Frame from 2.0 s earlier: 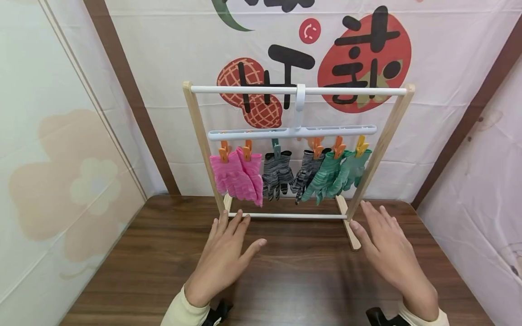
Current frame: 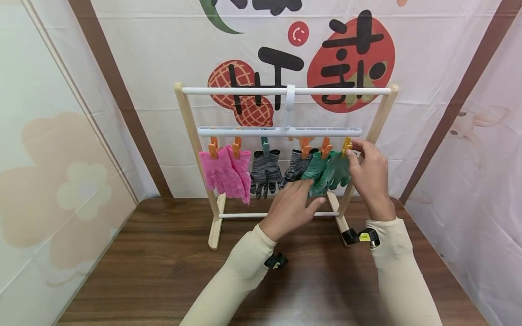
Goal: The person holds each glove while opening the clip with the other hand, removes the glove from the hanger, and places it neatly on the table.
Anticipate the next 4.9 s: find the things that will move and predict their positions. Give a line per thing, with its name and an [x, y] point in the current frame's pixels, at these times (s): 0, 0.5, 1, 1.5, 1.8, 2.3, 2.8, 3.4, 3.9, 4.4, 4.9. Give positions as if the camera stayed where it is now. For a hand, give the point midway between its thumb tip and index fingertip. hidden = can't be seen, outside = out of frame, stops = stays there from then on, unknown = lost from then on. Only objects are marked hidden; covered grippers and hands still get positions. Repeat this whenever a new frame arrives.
light green glove: [337, 171] [338, 172] [342, 182] [342, 185] [340, 185] [335, 197] [312, 214] [257, 256] [228, 283] [221, 284] [218, 284]
left hand: [308, 189] [314, 179] [317, 173] [321, 172] [321, 172] [314, 182] [287, 198] [235, 233] [211, 256] [203, 256] [199, 259]

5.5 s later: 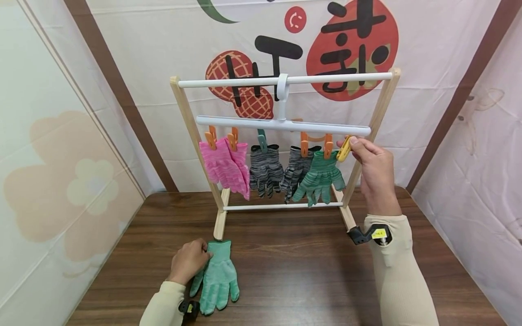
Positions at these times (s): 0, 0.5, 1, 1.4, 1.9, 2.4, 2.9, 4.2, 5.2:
left hand: [198, 253] [210, 220] [264, 202] [287, 184] [301, 168] [303, 167] [305, 168] [310, 166] [308, 160]
right hand: [336, 138] [335, 137] [334, 140] [334, 142] [334, 142] [335, 142] [337, 142] [323, 135] [318, 136]

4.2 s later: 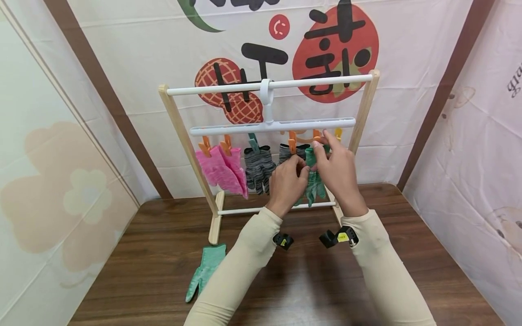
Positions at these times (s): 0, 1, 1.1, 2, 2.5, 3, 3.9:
green striped glove: [315, 178] [313, 179] [313, 179] [308, 187] [288, 210] [267, 235] [256, 260]
left hand: [296, 166] [295, 161] [295, 160] [290, 167] [270, 191] [251, 213] [235, 239]

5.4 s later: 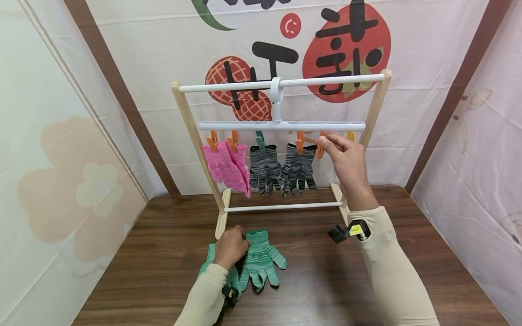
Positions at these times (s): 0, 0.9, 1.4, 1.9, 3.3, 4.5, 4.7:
gray striped glove: [299, 168] [299, 168] [306, 168] [311, 169] [306, 171] stops
left hand: [236, 240] [269, 169] [280, 155] stops
right hand: [309, 136] [310, 137] [310, 138] [316, 141] [299, 139] [290, 135] [291, 134]

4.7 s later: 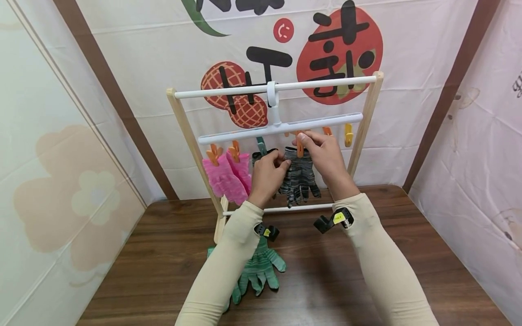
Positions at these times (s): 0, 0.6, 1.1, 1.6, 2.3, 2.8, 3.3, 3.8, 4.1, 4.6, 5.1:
gray striped glove: [299, 176] [295, 186] [299, 215] [306, 243] [306, 256] stops
left hand: [278, 161] [274, 171] [278, 199] [287, 224] [281, 237] [281, 239] [281, 240] [273, 221] [266, 201] [252, 175] [248, 168]

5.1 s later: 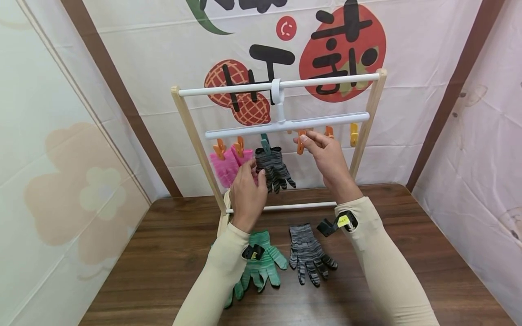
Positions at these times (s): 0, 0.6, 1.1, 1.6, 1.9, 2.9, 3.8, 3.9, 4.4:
gray striped glove: [274, 169] [276, 170] [278, 172] [281, 174] [280, 173] [280, 178] [280, 180] [280, 182] [289, 196]
left hand: [249, 165] [248, 159] [254, 164] [256, 164] [256, 164] [254, 165] [257, 168] [257, 170] [268, 184]
right hand: [290, 134] [289, 134] [292, 136] [293, 153] [277, 150] [257, 140] stops

